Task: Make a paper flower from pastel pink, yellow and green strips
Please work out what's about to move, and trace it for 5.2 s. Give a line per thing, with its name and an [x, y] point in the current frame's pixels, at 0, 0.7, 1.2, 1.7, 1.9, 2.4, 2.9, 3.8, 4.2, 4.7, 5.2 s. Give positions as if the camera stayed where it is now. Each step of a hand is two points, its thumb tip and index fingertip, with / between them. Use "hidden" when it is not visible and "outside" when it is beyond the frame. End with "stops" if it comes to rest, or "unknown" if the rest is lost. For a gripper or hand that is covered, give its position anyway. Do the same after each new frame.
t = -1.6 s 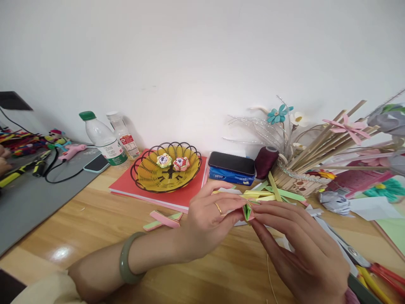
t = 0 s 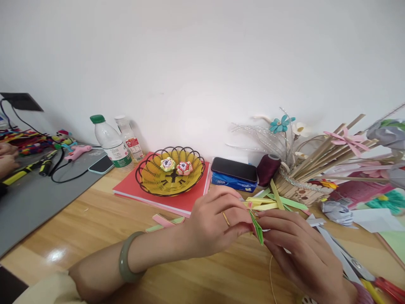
pink, yellow and green folded paper flower: [255, 225] [257, 223] [256, 220] [255, 221] [258, 214] [282, 205] [276, 206] [276, 205] [277, 205] [280, 214] [279, 210]
left hand: [255, 226]/[254, 223] [253, 221]/[253, 221] [255, 219]/[253, 217] [261, 221]/[246, 210] [262, 208]/[251, 202] [289, 192]/[272, 188] [276, 196]/[267, 189] [276, 196]/[268, 189] [277, 196]/[270, 188] [285, 203]/[272, 194] [289, 200]/[272, 193]
right hand: [267, 232]/[260, 238] [268, 230]/[262, 235] [269, 230]/[263, 234] [259, 211]/[261, 214] [264, 202]/[266, 205] [280, 190]/[278, 194] [277, 191]/[275, 195] [274, 191]/[279, 194] [274, 190]/[280, 193] [272, 203]/[279, 204] [274, 192]/[280, 200]

